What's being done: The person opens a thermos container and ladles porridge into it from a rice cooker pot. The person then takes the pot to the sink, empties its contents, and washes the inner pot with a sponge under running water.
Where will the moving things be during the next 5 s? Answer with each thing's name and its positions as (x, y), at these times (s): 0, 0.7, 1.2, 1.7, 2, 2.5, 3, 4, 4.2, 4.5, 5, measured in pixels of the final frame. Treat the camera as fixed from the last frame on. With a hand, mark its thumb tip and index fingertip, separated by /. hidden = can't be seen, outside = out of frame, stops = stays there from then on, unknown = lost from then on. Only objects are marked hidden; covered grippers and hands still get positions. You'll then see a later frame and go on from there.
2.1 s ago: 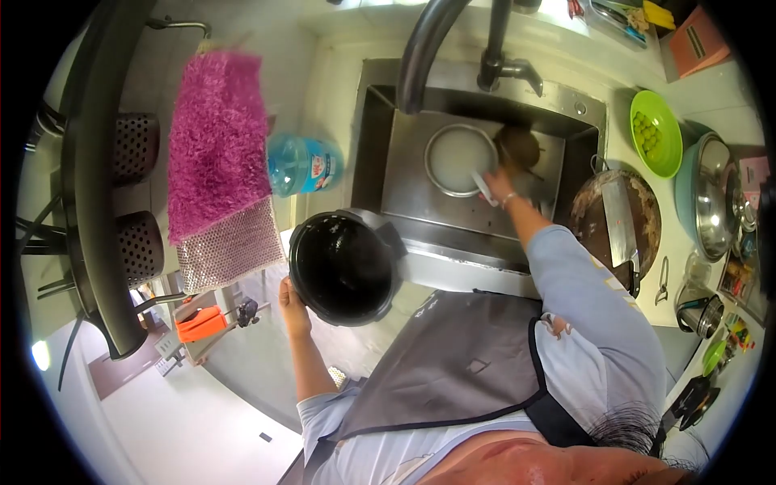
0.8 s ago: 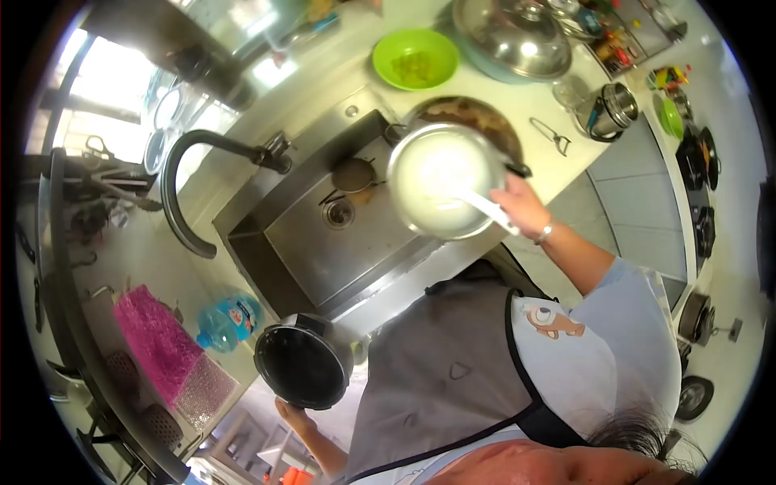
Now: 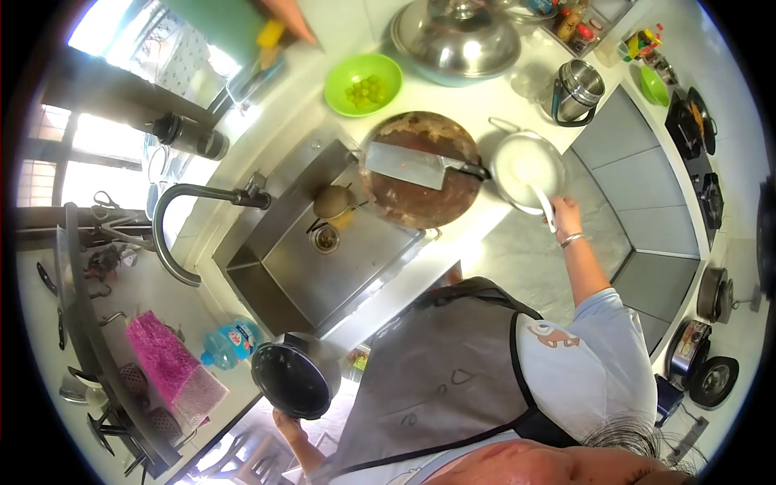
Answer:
steel pot with black interior: (295, 376) (298, 376) (298, 374) (275, 324) (264, 265) (284, 287) (279, 283) (295, 265) (285, 291) (285, 300) (307, 273)
steel bowl of porridge with white spoon: (527, 171) (516, 134) (497, 132) stops
left hand: (278, 406)/(281, 402) (278, 407)/(283, 402) (276, 409)/(282, 404) (271, 372)/(278, 368) (259, 318)/(266, 315) (257, 339)/(264, 340) (256, 328)/(263, 325) (280, 303)/(282, 301) (258, 320)/(261, 321) (251, 328)/(255, 329) (299, 314)/(299, 311)
right hand: (553, 197)/(552, 202) (547, 147)/(543, 155) (303, 335)/(300, 329) (250, 270)/(262, 268) (245, 209)/(256, 205) (285, 231)/(284, 234) (275, 232)/(284, 237) (294, 217)/(304, 220) (293, 240)/(302, 245) (296, 251)/(303, 253) (284, 224)/(289, 226)

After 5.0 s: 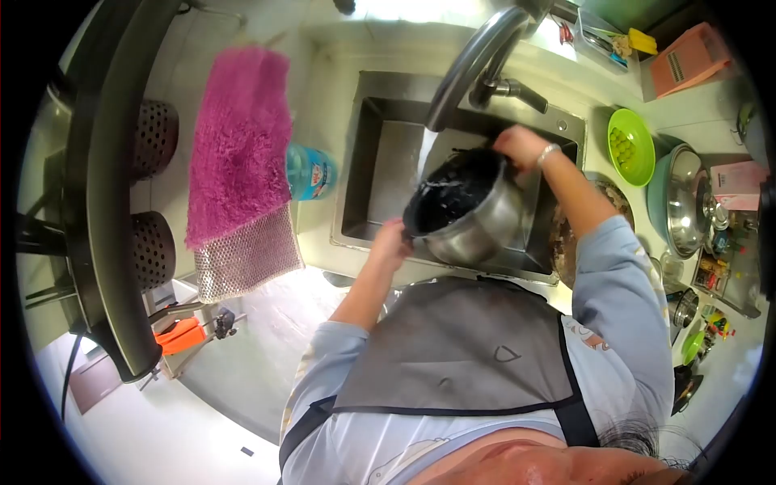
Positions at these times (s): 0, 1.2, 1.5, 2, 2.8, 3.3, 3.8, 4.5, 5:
steel pot with black interior: (464, 206) (417, 216) (410, 219) (410, 216) (403, 222) (417, 225) stops
yellow sponge: hidden hidden hidden (485, 173) (366, 240) (379, 236) (390, 232) (393, 212) (395, 197)
left hand: (409, 222)/(409, 218) (371, 253)/(363, 244) (378, 270)/(366, 255) (382, 270)/(368, 259) (373, 272)/(361, 259) (382, 272)/(370, 257) (385, 271)/(374, 256) (378, 272)/(367, 257) (375, 273)/(365, 256)
right hand: (498, 151)/(497, 157) (451, 164)/(443, 164) (456, 165)/(447, 166) (493, 167)/(491, 171) (368, 246)/(366, 250) (439, 205)/(435, 202) (394, 238)/(394, 231) (415, 227)/(413, 223) (388, 192)/(393, 204)

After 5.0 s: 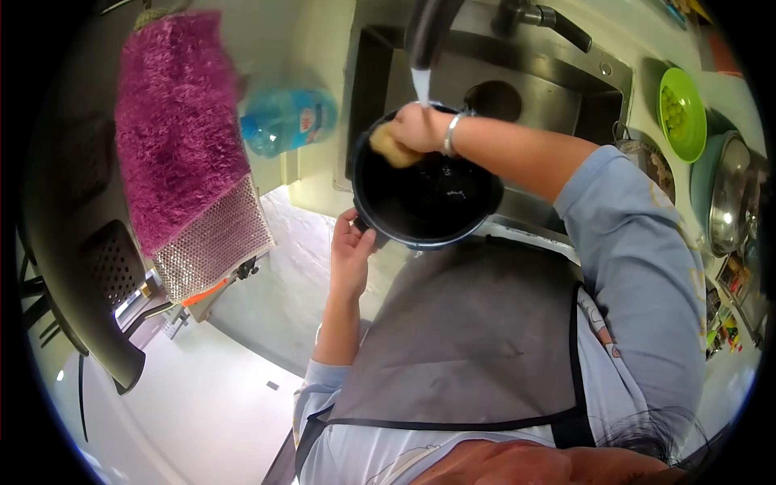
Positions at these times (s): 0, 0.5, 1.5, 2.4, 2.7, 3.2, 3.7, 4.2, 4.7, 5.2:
steel pot with black interior: (426, 177) (434, 185) (435, 173) (430, 173) (429, 171) (439, 177) (429, 170) (415, 167) (418, 172) (417, 140)
yellow sponge: (393, 144) hidden hidden (473, 200) (425, 218) (409, 211) (395, 205) (406, 214) (482, 81) hidden
left hand: (373, 231)/(362, 210) (376, 236)/(370, 213) (385, 227)/(376, 207) (383, 229)/(374, 208) (383, 227)/(373, 209) (388, 234)/(379, 213) (381, 231)/(370, 213) (372, 229)/(362, 213) (375, 236)/(365, 219) (370, 202)/(360, 184)
right hand: (388, 136)/(395, 150) (437, 164)/(438, 159) (422, 150)/(424, 148) (461, 195)/(470, 196) (419, 221)/(410, 211) (476, 179)/(477, 176) (403, 210)/(404, 209) (421, 224)/(419, 224) (490, 94)/(481, 75) (462, 75)/(470, 83)

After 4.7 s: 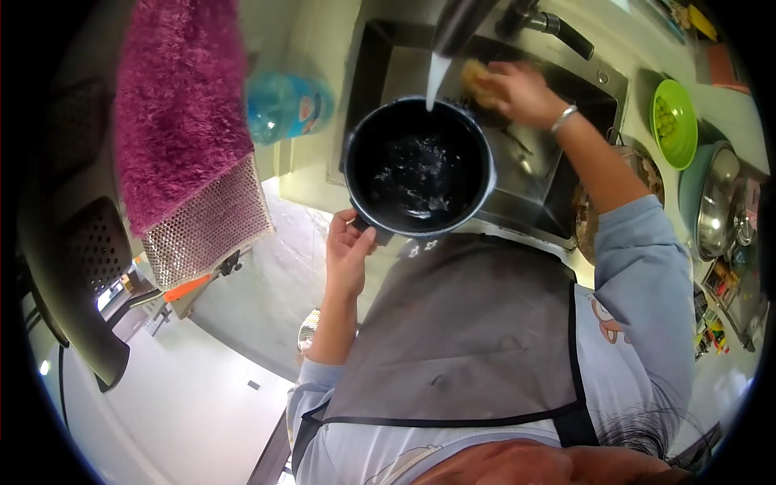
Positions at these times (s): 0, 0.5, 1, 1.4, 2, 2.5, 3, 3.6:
steel pot with black interior: (418, 166) (418, 134) (479, 122) (512, 128) (542, 146) (534, 165) (551, 156) (553, 212)
yellow sponge: (481, 82) hidden hidden hidden (433, 89) stops
faucet lever handle: (570, 36) (570, 36) (570, 36) (570, 36) (548, 25) hidden hidden (558, 48)
left hand: (373, 229)/(362, 212) (367, 195)/(358, 177) (416, 156)/(414, 140) (446, 145)/(448, 135) (483, 187)/(486, 178) (486, 215)/(483, 222) (482, 206)/(487, 211) (481, 225)/(482, 232)
right hand: (492, 94)/(484, 75) (466, 74)/(472, 82) (538, 79)/(544, 86) (577, 85)/(600, 60) (553, 56)/(553, 45) (536, 67)/(545, 72) (563, 56)/(575, 62) (606, 126)/(606, 130)

